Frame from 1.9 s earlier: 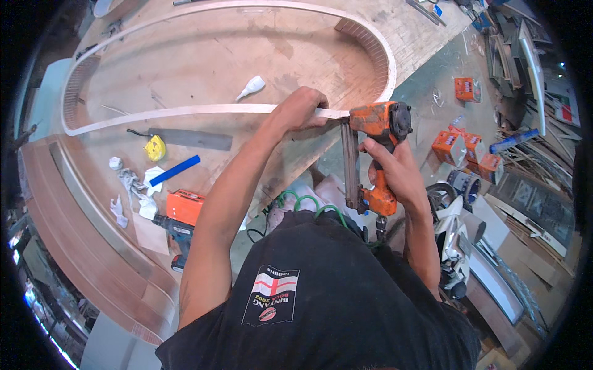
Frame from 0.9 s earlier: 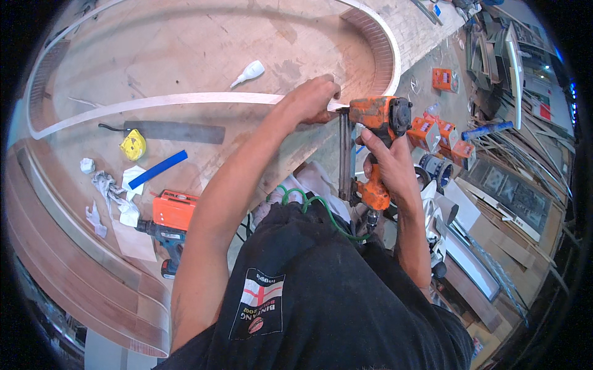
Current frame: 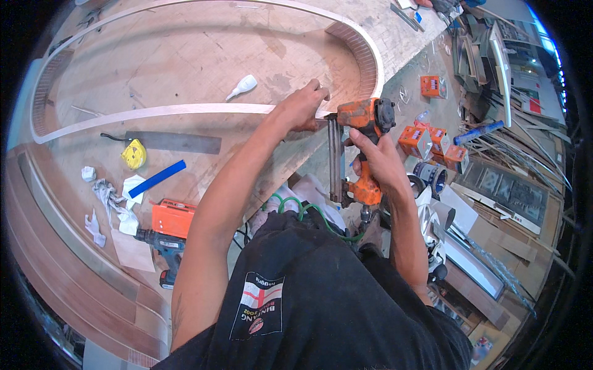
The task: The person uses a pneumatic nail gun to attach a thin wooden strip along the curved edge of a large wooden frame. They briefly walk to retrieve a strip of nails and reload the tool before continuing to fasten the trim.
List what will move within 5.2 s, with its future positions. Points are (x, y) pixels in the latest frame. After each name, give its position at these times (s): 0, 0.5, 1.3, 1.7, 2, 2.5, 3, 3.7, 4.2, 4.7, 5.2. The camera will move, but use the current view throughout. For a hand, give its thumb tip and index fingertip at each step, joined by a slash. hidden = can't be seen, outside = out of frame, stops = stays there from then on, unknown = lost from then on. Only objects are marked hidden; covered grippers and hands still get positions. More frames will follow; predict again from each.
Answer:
orange pneumatic nail gun: (359, 142) (367, 145) (364, 144) (363, 144) (364, 143) (366, 147) (359, 144) (357, 143) (356, 142) (356, 142) (386, 157)
left hand: (313, 125)/(326, 98) (316, 124)/(318, 109) (316, 122)/(318, 110) (315, 122)/(317, 111) (316, 121)/(321, 104) (315, 120)/(322, 101) (314, 119)/(322, 101) (314, 119)/(324, 102) (319, 121)/(329, 98) (319, 122)/(329, 98) (314, 119)/(323, 105)
right hand: (353, 129)/(353, 124) (365, 133)/(365, 127) (358, 130)/(358, 125) (356, 132)/(360, 124) (356, 131)/(360, 123) (362, 135)/(363, 125) (354, 131)/(355, 124) (352, 128)/(349, 125) (349, 128)/(348, 127) (349, 128)/(348, 126) (384, 142)/(384, 134)

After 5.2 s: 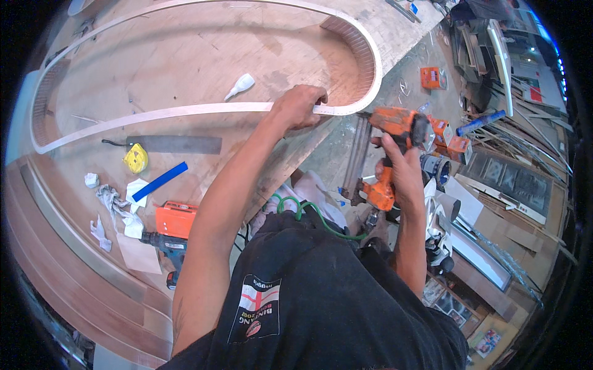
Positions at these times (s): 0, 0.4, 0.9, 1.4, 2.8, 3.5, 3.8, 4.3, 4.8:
orange pneumatic nail gun: (387, 151) (400, 186) (418, 192) (408, 191) (202, 170) (219, 173) (219, 173) hidden hidden
left hand: (315, 115)/(322, 101) (314, 113)/(319, 105) (301, 108)/(305, 96) (288, 102)/(296, 97) (241, 216)/(236, 223) (278, 183)/(276, 190) (343, 139)/(332, 146) (329, 104)/(323, 99) (425, 103)/(422, 101)
right hand: (385, 136)/(385, 127) (414, 172)/(408, 167) (431, 180)/(426, 171) (421, 180)/(418, 174) (202, 144)/(201, 144) (277, 159)/(269, 149) (379, 154)/(377, 151) (373, 185)/(375, 183) (425, 166)/(425, 166)

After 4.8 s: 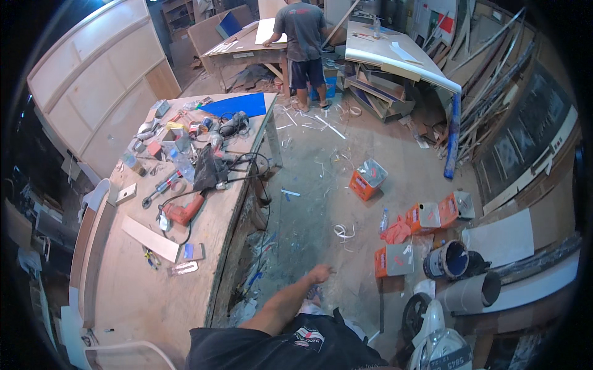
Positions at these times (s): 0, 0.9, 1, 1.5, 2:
left hand: (326, 274)/(327, 270) (268, 263)/(273, 264) (272, 245)/(277, 248) (302, 150)/(302, 153) (295, 117)/(296, 115)
right hand: (391, 317)/(392, 316) (370, 205)/(371, 206) (367, 184)/(367, 185) (367, 164)/(368, 166) (343, 119)/(345, 121)

